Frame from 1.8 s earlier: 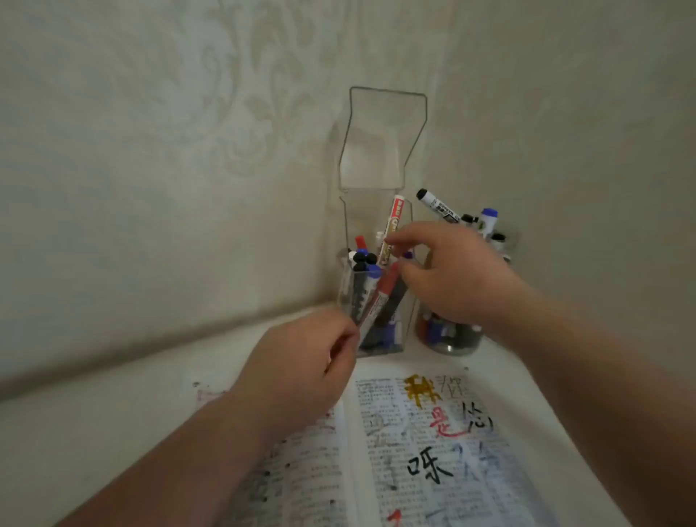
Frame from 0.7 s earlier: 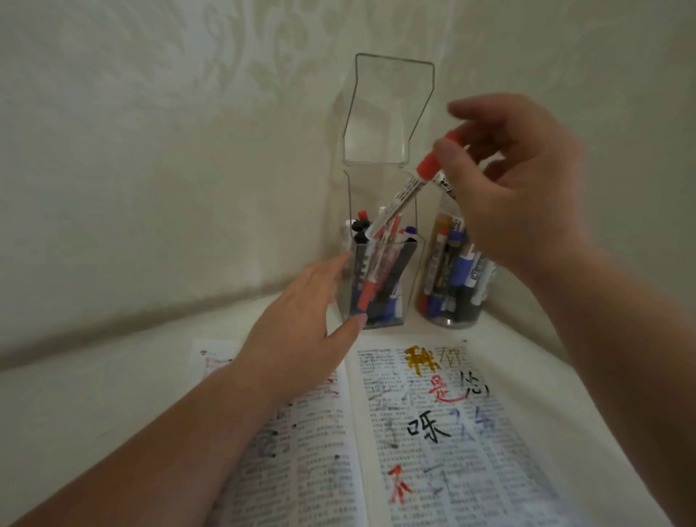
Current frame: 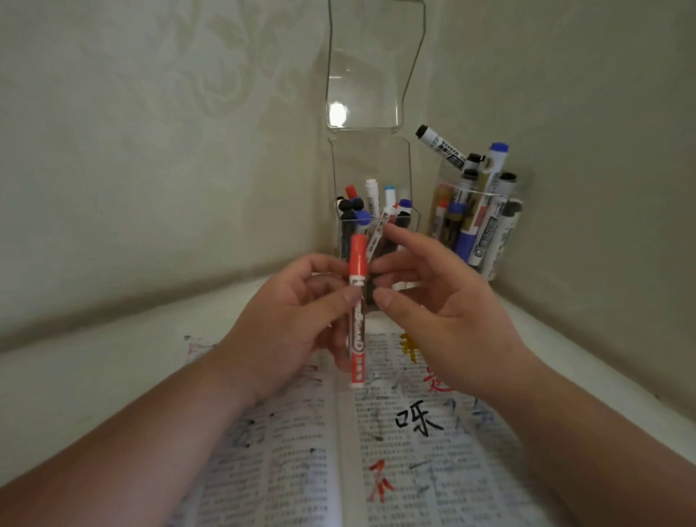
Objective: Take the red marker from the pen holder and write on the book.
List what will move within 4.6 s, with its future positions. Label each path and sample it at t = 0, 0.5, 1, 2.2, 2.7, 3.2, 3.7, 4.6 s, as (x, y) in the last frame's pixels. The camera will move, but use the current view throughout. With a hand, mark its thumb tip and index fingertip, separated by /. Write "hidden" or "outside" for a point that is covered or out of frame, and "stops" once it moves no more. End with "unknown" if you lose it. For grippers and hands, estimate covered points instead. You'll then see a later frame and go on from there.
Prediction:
red whiteboard marker: (358, 310) (407, 293) (403, 294) (547, 397) (528, 412) (526, 406) (532, 436) (537, 419)
red marker cap: (358, 254) hidden hidden (395, 364) (389, 380) (398, 404) (397, 403) (398, 410)
left hand: (361, 295)/(361, 272) (380, 315)/(357, 320) (384, 317)/(405, 297) (407, 376)/(398, 359) (399, 405)/(395, 375) (412, 422)/(407, 385) (405, 422)/(413, 391) (413, 430)/(418, 394)
right hand: (377, 295)/(382, 228) (395, 282)/(384, 299) (385, 277)/(382, 299) (485, 423)/(486, 422) (457, 448)/(461, 439) (468, 437)/(479, 449) (465, 483)/(465, 478) (475, 467)/(477, 468)

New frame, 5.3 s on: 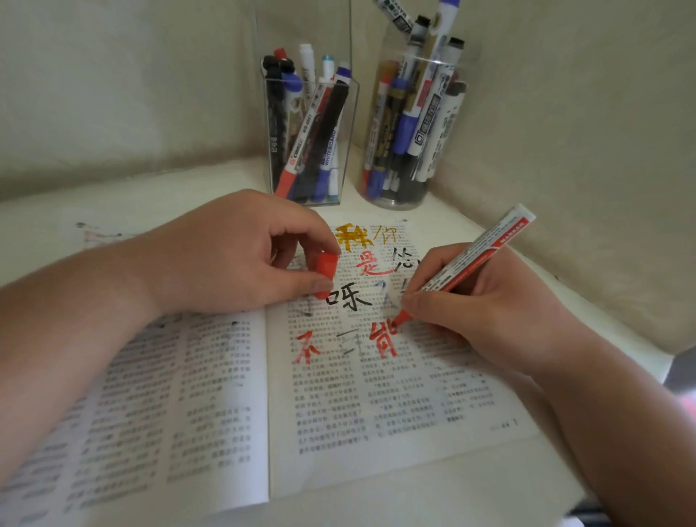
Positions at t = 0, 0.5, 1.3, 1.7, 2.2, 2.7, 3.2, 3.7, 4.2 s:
red whiteboard marker: (465, 264) (464, 268) (357, 66) (363, 133) (323, 174) (323, 170) (317, 156) (320, 127) (470, 206)
red marker cap: (325, 273) (322, 267) (309, 236) (312, 234) (304, 240) (306, 238) (301, 228) (299, 196) (500, 237)
left hand: (341, 294)/(349, 257) (325, 286)/(346, 260) (315, 264)/(324, 238) (318, 261)/(329, 237) (330, 257)/(322, 242) (339, 249)/(313, 250) (318, 243)/(314, 244) (324, 225)/(316, 220) (303, 207)/(308, 197)
right hand: (399, 304)/(406, 308) (410, 316)/(410, 320) (340, 150)/(344, 138) (345, 178)/(347, 182) (306, 206)/(301, 202) (300, 218)/(298, 209) (297, 221)/(303, 210) (307, 194)/(303, 164) (479, 227)/(455, 226)

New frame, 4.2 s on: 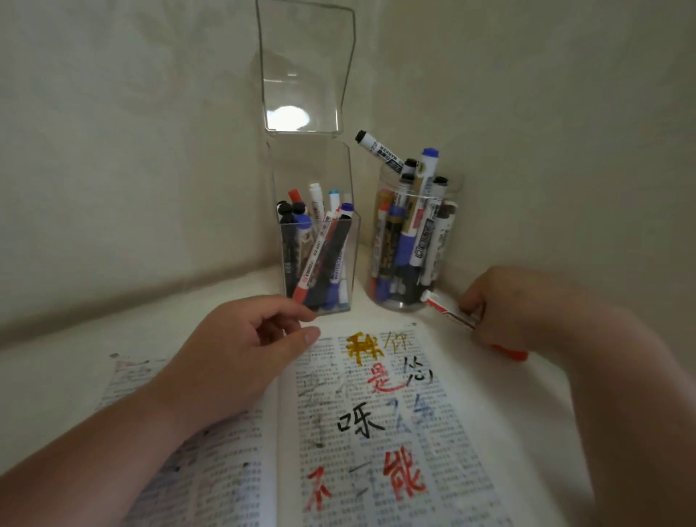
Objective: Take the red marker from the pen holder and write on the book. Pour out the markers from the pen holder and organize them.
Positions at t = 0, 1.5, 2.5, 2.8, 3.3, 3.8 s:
red whiteboard marker: (473, 324) hidden (500, 360) stops
red marker cap: (509, 351) hidden (538, 380) stops
clear lidded pen holder: (315, 228) (317, 234) (255, 233) (241, 248) (300, 304) (257, 284)
black marker with white lettering: hidden hidden (238, 270) (211, 283) (259, 342) (203, 332)
slim white marker: hidden hidden hidden hidden (293, 261) (329, 292)
left hand: (314, 330)/(318, 321) (324, 292)/(290, 233) (213, 264)/(179, 215) (147, 199)/(182, 213) (228, 277)/(211, 221) (180, 257)/(172, 194)
right hand: (487, 334)/(465, 330) (346, 304)/(345, 311) (313, 171)/(320, 189) (287, 254)/(317, 221) (378, 267)/(349, 274) (362, 278)/(354, 288)

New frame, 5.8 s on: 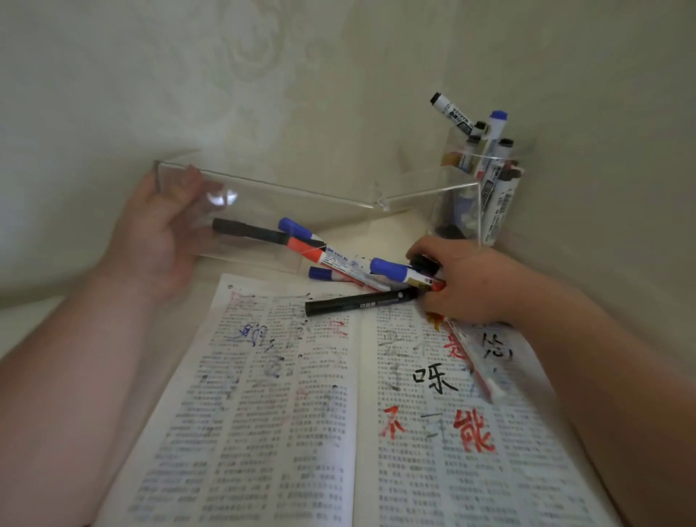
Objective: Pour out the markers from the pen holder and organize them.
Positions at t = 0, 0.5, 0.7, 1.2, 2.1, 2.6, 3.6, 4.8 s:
clear lidded pen holder: (272, 223) (270, 201) (259, 192) (322, 196) (318, 164) (386, 232) (297, 121) (383, 138)
all-black marker: (269, 235) (275, 216) (275, 205) (327, 216) (311, 191) (357, 238) (393, 278) (390, 309)
black marker with white lettering: (362, 301) (360, 304) (365, 280) (372, 277) stops
blue whiteboard marker: (318, 244) (323, 224) (323, 226) (332, 247) stops
blue marker cap: (295, 229) (310, 201) (322, 188) (336, 285) stops
red-capped white marker: (339, 264) (347, 254) (357, 257) (354, 273) stops
blue-capped white marker: (408, 275) (404, 282) (412, 280) (419, 282) (434, 286) stops
left hand: (196, 167)/(204, 179) (182, 144)/(196, 161) (170, 135)/(188, 155) (232, 151)/(242, 160) (216, 133)/(220, 137) (300, 181)/(291, 157) (203, 157)/(264, 178) (309, 247)/(334, 229)
right hand: (421, 299)/(407, 258) (362, 308)/(360, 249) (379, 292)/(379, 272) (369, 275)/(382, 213) (430, 189)/(454, 167) (386, 215)/(404, 227) (436, 270)/(433, 267) (345, 169)/(419, 123)

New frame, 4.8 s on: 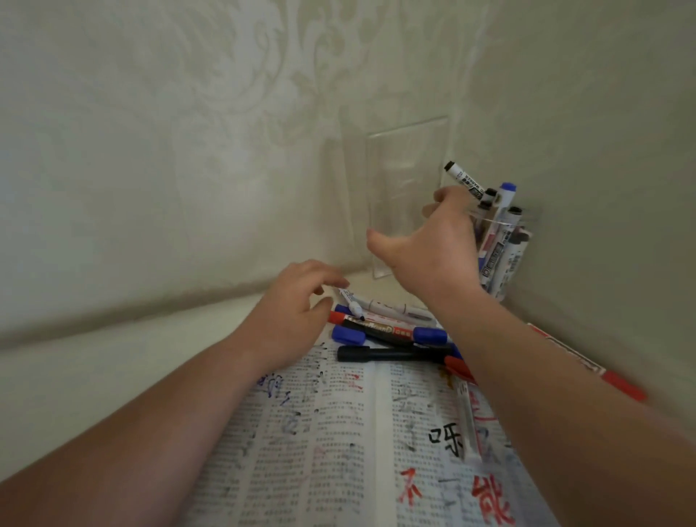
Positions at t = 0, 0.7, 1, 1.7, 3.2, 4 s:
clear lidded pen holder: (400, 198) (393, 232) stops
blue whiteboard marker: (350, 301) (350, 310) (336, 312) (317, 295) (404, 341) (404, 349)
blue marker cap: (349, 336) (349, 336) (339, 330) (370, 299) (439, 345) (438, 353)
left hand: (328, 298)/(352, 281) (329, 307)/(360, 295) (333, 310)/(350, 308) (332, 294)/(343, 282) (432, 368)/(418, 346) outside
right hand: (367, 228)/(435, 189) (380, 268)/(417, 248) (337, 333)/(361, 336) (369, 299)/(378, 302) (454, 350)/(448, 324) outside

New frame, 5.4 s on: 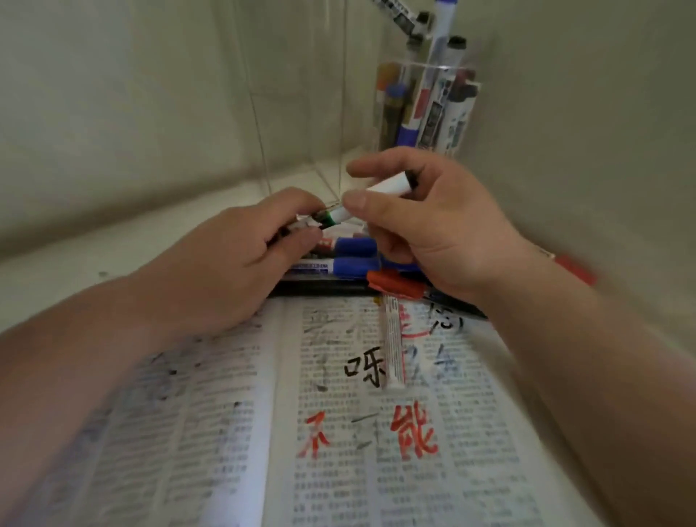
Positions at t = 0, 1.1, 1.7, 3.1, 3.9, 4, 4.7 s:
red whiteboard marker: (557, 260) (557, 260) (530, 248) (335, 124) (354, 110) (370, 106) (266, 105)
red marker cap: (576, 269) (576, 269) (570, 278) hidden hidden (408, 147) (255, 54)
clear lidded pen holder: (296, 103) (296, 103) (296, 103) (296, 103) (308, 97) (308, 94) (303, 106)
red-capped white marker: (393, 337) (318, 263) hidden (330, 262) stops
dark marker with red cap: (424, 293) (349, 247) (374, 273) stops
white marker with dark green tip: (368, 198) (293, 192) (337, 238) (291, 215) stops
left hand: (318, 227)/(332, 220) (264, 185)/(262, 193) (329, 252)/(342, 221) outside outside outside outside
right hand: (346, 199)/(354, 180) (317, 264)/(346, 245) (571, 259)/(569, 257) (343, 164)/(344, 170) (366, 138)/(361, 142) (371, 120)/(369, 118) (316, 89)/(310, 66)

